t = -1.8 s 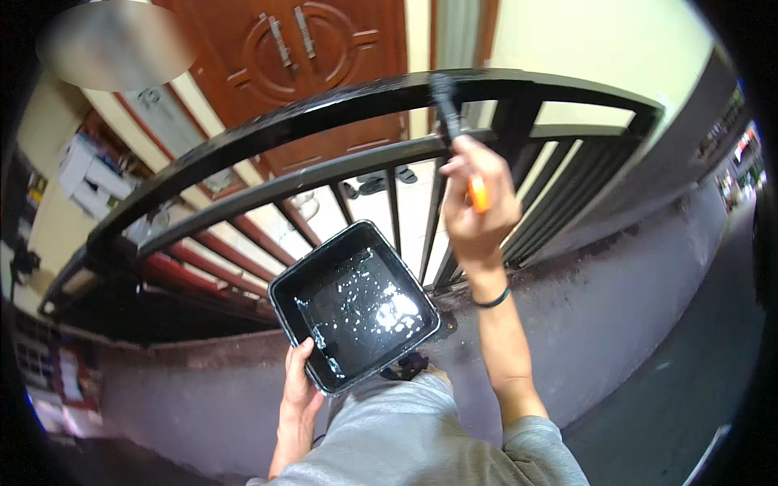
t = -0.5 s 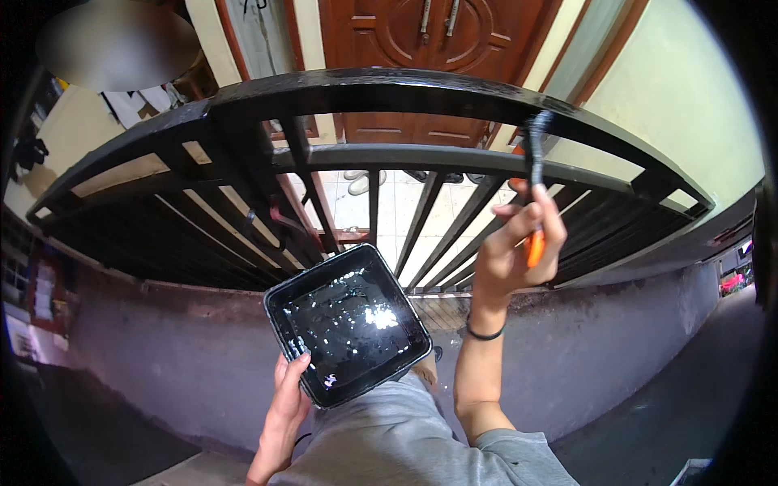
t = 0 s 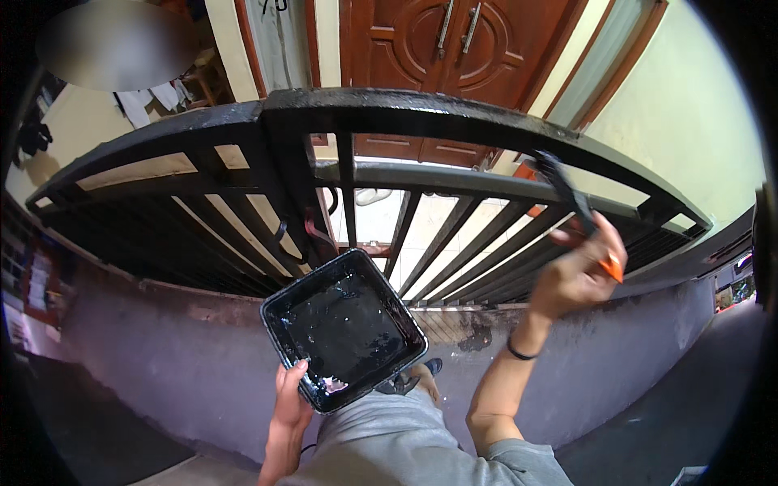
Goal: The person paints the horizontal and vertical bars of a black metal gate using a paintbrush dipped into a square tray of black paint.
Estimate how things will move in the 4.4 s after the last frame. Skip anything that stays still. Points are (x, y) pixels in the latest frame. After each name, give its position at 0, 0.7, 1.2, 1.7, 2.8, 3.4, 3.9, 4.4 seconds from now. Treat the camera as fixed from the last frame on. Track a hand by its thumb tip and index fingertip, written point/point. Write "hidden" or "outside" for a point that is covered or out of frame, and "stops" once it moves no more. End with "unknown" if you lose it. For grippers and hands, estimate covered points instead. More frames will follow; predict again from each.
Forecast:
square black paint tray: (344, 330) (364, 332) (373, 334) (361, 338) (348, 343) (396, 335) (513, 334) (520, 332)
black paintbrush with orange tip: (580, 213) (538, 55) (376, 20) (419, 135) (363, 201) (584, 298) (651, 335) (667, 178)
left hand: (303, 362)/(308, 344) (327, 356)/(326, 331) (332, 357)/(333, 330) (320, 361)/(320, 336) (305, 368)/(308, 351) (356, 351)/(358, 326) (486, 331)/(483, 313) (494, 331)/(491, 313)
right hand: (600, 235)/(596, 217) (542, 4)/(544, 27) outside (413, 146)/(424, 124) (362, 253)/(357, 228) (614, 315)/(602, 303) (681, 353)/(673, 336) (691, 183)/(678, 176)

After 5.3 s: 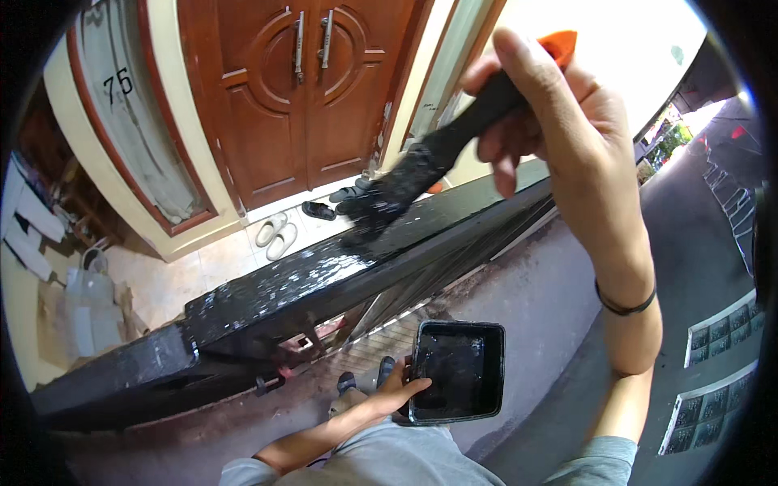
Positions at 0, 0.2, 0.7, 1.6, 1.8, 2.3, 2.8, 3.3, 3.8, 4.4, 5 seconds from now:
square black paint tray: (457, 372) (452, 372) (449, 367) (477, 352) (496, 340) (519, 316) (509, 327) (486, 382) (468, 456) (479, 479) (463, 466)
black paintbrush with orange tip: (468, 126) (545, 136) (285, 188) (560, 135) (580, 131) (615, 128) (621, 139) (587, 319) (544, 444) (529, 457) (537, 448)
left hand: (430, 381)/(419, 360) (425, 384)/(417, 363) (425, 383)/(414, 358) (453, 364)/(442, 347) (472, 347)/(461, 334) (501, 326)/(491, 312) (490, 348)/(482, 336) (471, 420)/(455, 403) outside/(438, 476) outside outside/(433, 481)
right hand: (518, 34)/(470, 95) (556, 73)/(555, 98) (255, 39)/(296, 103) (584, 96)/(571, 115) (598, 104)/(588, 116) (614, 111)/(617, 123) (625, 129)/(623, 132) (606, 312)/(592, 305) (558, 432)/(548, 431) (534, 452)/(531, 444) (539, 442)/(541, 441)

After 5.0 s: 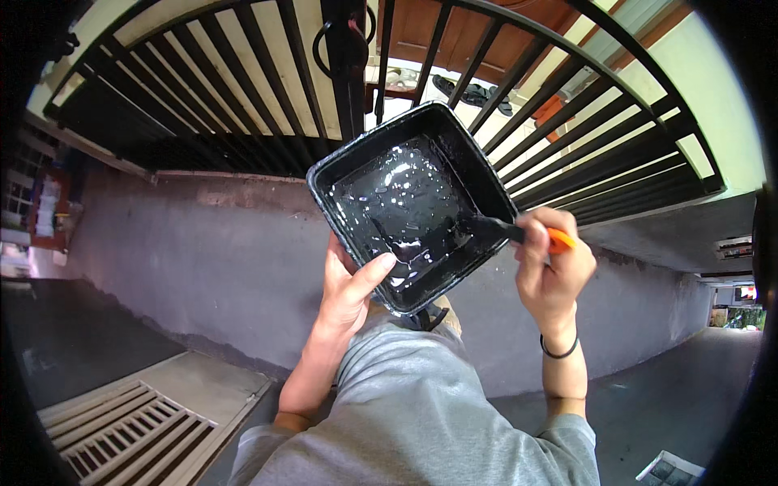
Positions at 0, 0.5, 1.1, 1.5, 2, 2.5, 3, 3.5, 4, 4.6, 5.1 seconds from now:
square black paint tray: (415, 208) (436, 134) (427, 105) (415, 101) (381, 98) (361, 114) (383, 116) (387, 119) (388, 121) (374, 113) (329, 136)
black paintbrush with orange tip: (513, 233) (538, 162) (514, 118) (505, 107) (497, 14) outside outside outside outside outside outside
left hand: (392, 260)/(371, 214) (416, 174)/(402, 145) (412, 140)/(395, 124) (398, 131)/(381, 121) (352, 130)/(344, 115) (323, 142)/(319, 127) (343, 139)/(344, 122) (345, 138)/(348, 124) (348, 142)/(349, 126) (339, 129)/(341, 117) (288, 154)/(296, 145)
right hand: (521, 220)/(524, 222) (563, 166)/(547, 158) (554, 119)/(539, 122) (551, 100)/(531, 101) (544, 20)/(523, 17) outside outside outside outside outside outside

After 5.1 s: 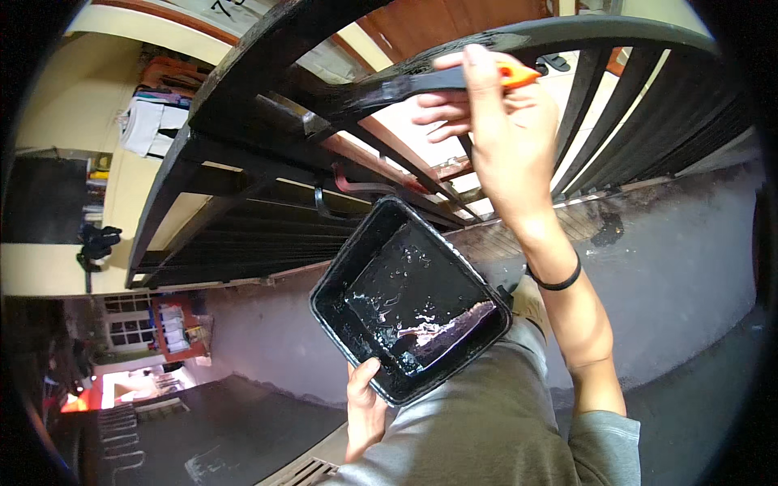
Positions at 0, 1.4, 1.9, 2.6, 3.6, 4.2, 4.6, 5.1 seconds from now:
square black paint tray: (408, 304) (380, 312) (410, 297) (454, 285) (464, 265) (456, 265) (443, 282) (404, 306)
black paintbrush with orange tip: (425, 83) (417, 170) (380, 62) (552, 9) (585, 11) (597, 43) (445, 138) (377, 199)
left hand: (376, 362)/(380, 323) (348, 368)/(355, 328) (376, 350)/(381, 304) (409, 331)/(419, 281) (425, 320)/(428, 271) (421, 319)/(422, 277) (408, 332)/(410, 291) (375, 347)/(376, 309)
right hand: (475, 46)/(435, 64) (442, 201)/(436, 160) (368, 23)/(394, 26) outside outside (640, 42)/(619, 18) (472, 151)/(461, 125) (403, 229)/(392, 212)

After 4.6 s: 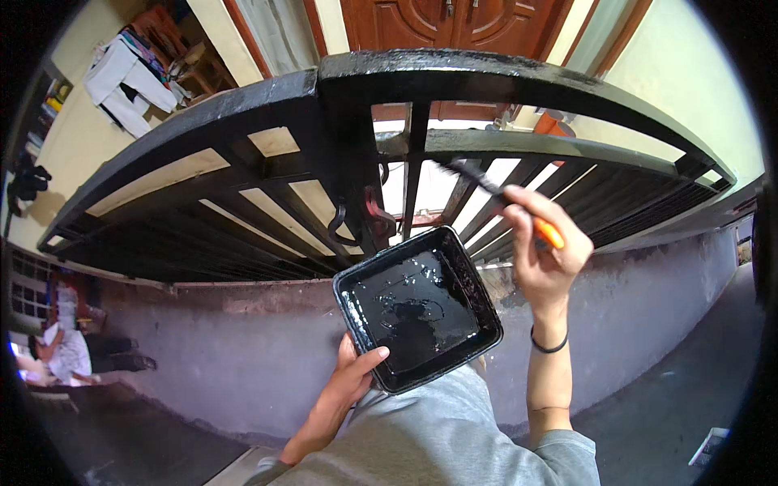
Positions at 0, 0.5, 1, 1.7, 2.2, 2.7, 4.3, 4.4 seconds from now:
square black paint tray: (418, 310) (376, 329) (397, 323) (422, 314) (427, 308) (429, 314) (582, 428) (581, 429)
black paintbrush with orange tip: (501, 197) (438, 225) (485, 334) (510, 355) (451, 368) (483, 350) (606, 450) (613, 445)
left hand: (387, 352)/(380, 317) (346, 367)/(345, 331) (364, 361)/(367, 326) (384, 348)/(391, 308) (396, 345)/(400, 305) (399, 353)/(398, 309) (563, 451)/(565, 411) (562, 452)/(564, 412)
right hand: (515, 209)/(517, 192) (448, 252)/(454, 237) (502, 324)/(493, 324) (522, 348)/(518, 347) (452, 369)/(458, 364) (485, 351)/(486, 347) (600, 457)/(605, 450) (605, 453)/(610, 445)

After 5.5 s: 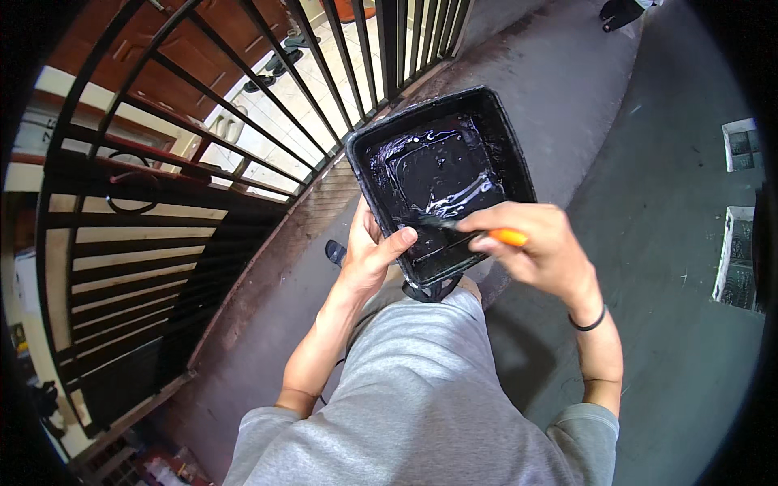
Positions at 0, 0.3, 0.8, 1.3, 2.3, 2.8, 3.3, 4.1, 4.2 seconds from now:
square black paint tray: (441, 186) (446, 185) (435, 184) (404, 173) (260, 171) (283, 185) (283, 190) (217, 156) (214, 155)
black paintbrush with orange tip: (464, 227) (487, 174) (486, 224) (473, 178) (335, 152) (361, 181) (373, 172) (285, 120) (275, 126)
left hand: (418, 234)/(400, 183) (419, 234)/(403, 184) (409, 229)/(392, 185) (384, 222)/(368, 183) (246, 215)/(245, 191) (274, 231)/(267, 210) (275, 235)/(270, 218) (207, 195)/(211, 183) (205, 194)/(208, 184)
right hand: (474, 243)/(472, 220) (493, 188)/(492, 166) (490, 233)/(491, 214) (474, 192)/(474, 176) (356, 145)/(354, 138) (384, 183)/(382, 170) (395, 184)/(386, 171) (299, 119)/(302, 112) (291, 120)/(296, 113)

